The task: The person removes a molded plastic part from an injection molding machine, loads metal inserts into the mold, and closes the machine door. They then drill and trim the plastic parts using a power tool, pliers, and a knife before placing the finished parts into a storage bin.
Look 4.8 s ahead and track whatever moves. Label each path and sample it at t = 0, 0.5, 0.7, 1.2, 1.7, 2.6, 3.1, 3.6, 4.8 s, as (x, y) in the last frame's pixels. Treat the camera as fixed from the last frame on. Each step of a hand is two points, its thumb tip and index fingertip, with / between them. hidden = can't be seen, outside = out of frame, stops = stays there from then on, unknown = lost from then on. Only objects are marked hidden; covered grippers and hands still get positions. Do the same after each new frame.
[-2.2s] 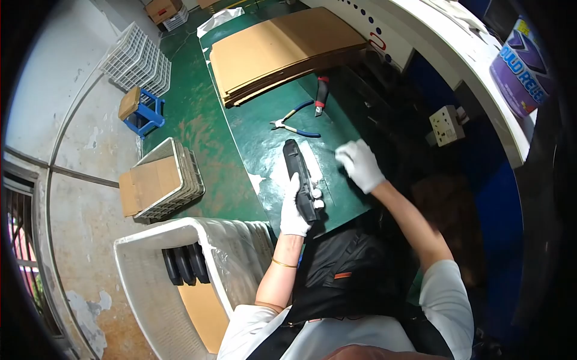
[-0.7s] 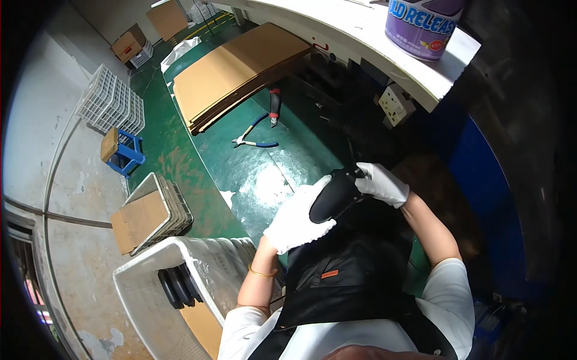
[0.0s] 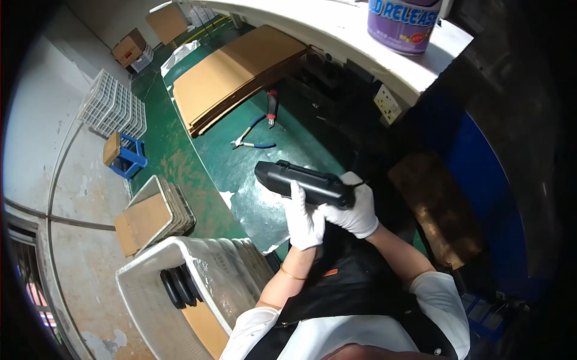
black molded plastic housing: (304, 184) (318, 202) (320, 205) (354, 218) (406, 256) (377, 225) (415, 256) (412, 237) (222, 327)
thin black plastic sprue: (357, 184) (387, 176) (397, 173) (419, 166) (445, 265) hidden hidden hidden hidden
left hand: (286, 186)/(295, 174) (311, 194)/(311, 181) (323, 200)/(318, 180) (361, 225)/(358, 201) (413, 256)/(415, 243) (379, 216)/(377, 214) (421, 249)/(418, 245) (417, 234)/(408, 213) (227, 337)/(225, 331)
right hand: (329, 200)/(340, 187) (333, 200)/(340, 196) (337, 193)/(341, 191) (403, 167)/(397, 165) (441, 265)/(439, 256) (442, 256)/(444, 244) (426, 293)/(426, 291) (434, 276)/(433, 266) (182, 300)/(175, 292)

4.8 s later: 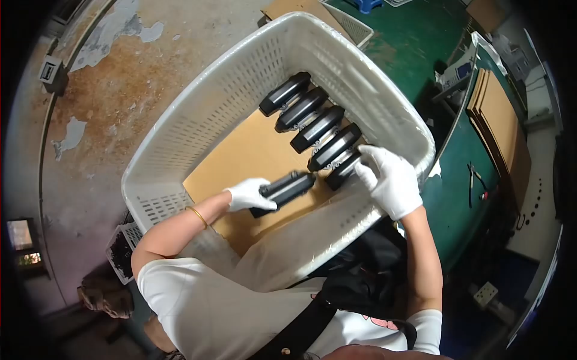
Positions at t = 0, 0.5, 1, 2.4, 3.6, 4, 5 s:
black molded plastic housing: (283, 193) (305, 206) (309, 206) (308, 205) (307, 204) (306, 204) hidden
left hand: (275, 207)/(274, 195) (299, 219)/(295, 207) (302, 219)/(296, 204) (307, 213)/(300, 194) (332, 182)/(329, 171) (313, 153)/(302, 161) outside/(381, 356)
right hand: (360, 166)/(365, 148) (361, 170)/(364, 153) (361, 174)/(364, 156) (361, 175)/(363, 155) (421, 231)/(408, 226) (431, 246)/(419, 239) outside

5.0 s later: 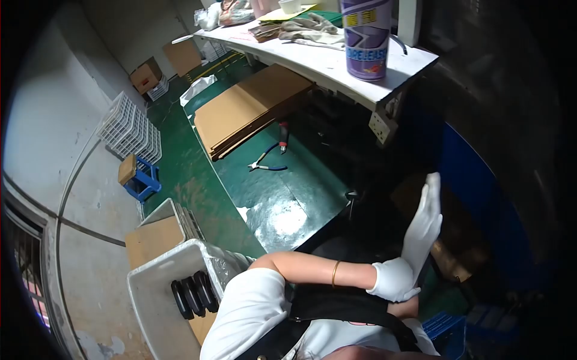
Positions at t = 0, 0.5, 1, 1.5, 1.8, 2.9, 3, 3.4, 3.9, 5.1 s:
black molded housing with sprue: (353, 180) (353, 180) (353, 180) (353, 180) (353, 180) (362, 173) (370, 170) (379, 169) (381, 179) (381, 179)
left hand: (417, 289)/(403, 286) (405, 214)/(404, 200) (395, 203)/(413, 191) (392, 198)/(411, 194) (379, 218)/(393, 227) (373, 197)/(356, 172) (380, 193)/(362, 168) (383, 190)/(367, 168) (363, 266)/(361, 261) (360, 256)/(360, 256)
right hand: (429, 217)/(432, 195) (366, 255)/(372, 260) (371, 250)/(372, 255) (359, 290)/(362, 287) (361, 272)/(361, 270) (392, 245)/(383, 244) (387, 248)/(379, 248) (390, 246)/(383, 246) (383, 250)/(376, 251) (373, 255)/(369, 258)

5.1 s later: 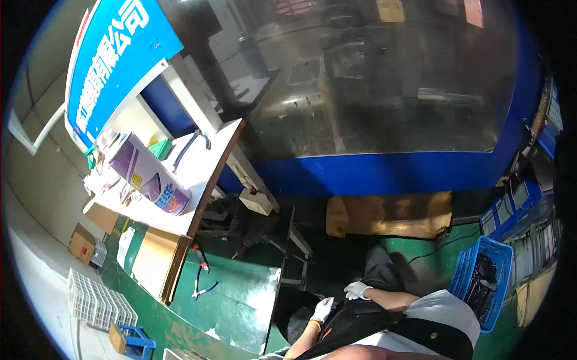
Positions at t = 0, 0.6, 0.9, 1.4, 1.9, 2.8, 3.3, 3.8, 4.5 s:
right hand: (344, 290)/(343, 294) (343, 289)/(342, 292) (343, 288)/(343, 291) (343, 289)/(343, 292) (345, 288)/(343, 292) (345, 287)/(343, 290) (345, 288)/(343, 291) (340, 219)/(325, 217) (426, 207)/(378, 172)

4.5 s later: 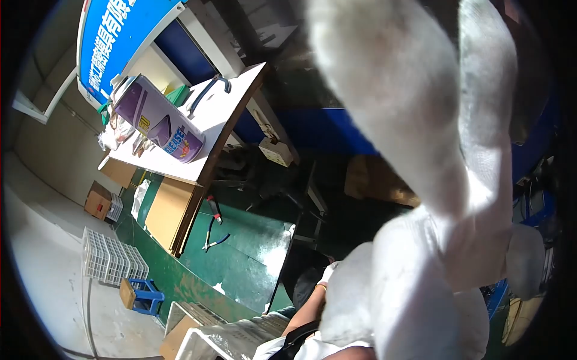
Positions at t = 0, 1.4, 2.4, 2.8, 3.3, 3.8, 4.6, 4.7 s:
left hand: (343, 264)/(346, 263) (343, 262)/(345, 261) (342, 265)/(343, 262) (341, 264)/(341, 261) (340, 266)/(341, 261) (348, 261)/(349, 260) (363, 254)/(360, 254) (363, 255)/(359, 256)
right hand: (484, 178)/(441, 119) (492, 214)/(452, 152) (486, 286)/(432, 279) (393, 343)/outside (301, 359)/outside (358, 269)/(358, 263) (387, 245)/(380, 245) (386, 245)/(380, 244)

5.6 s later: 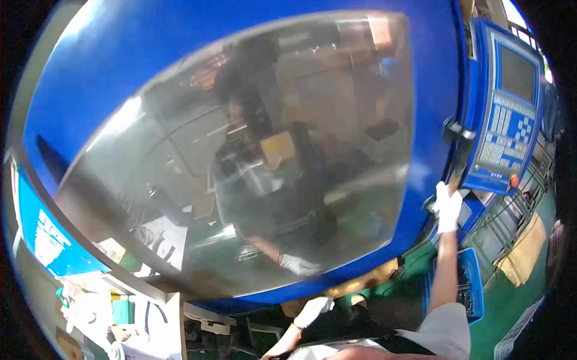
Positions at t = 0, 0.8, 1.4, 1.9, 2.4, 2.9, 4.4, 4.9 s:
blue sliding machine door with window: (261, 157) (107, 199) (132, 258) (130, 229) (130, 229) (130, 229) hidden hidden
black molded plastic housing: hidden hidden hidden (265, 128) (255, 120) (257, 122) outside outside
flat black plastic cover: hidden hidden hidden hidden hidden (261, 144) outside outside
left hand: (328, 302)/(332, 301) (236, 260)/(239, 259) (197, 280)/(185, 283) (284, 149)/(275, 145) (270, 144)/(269, 141) (265, 143)/(266, 146) outside outside
right hand: (440, 182)/(441, 196) (331, 266)/(320, 267) (294, 135)/(290, 137) (272, 125)/(274, 119) (260, 124)/(261, 118) (263, 123)/(261, 115) outside outside

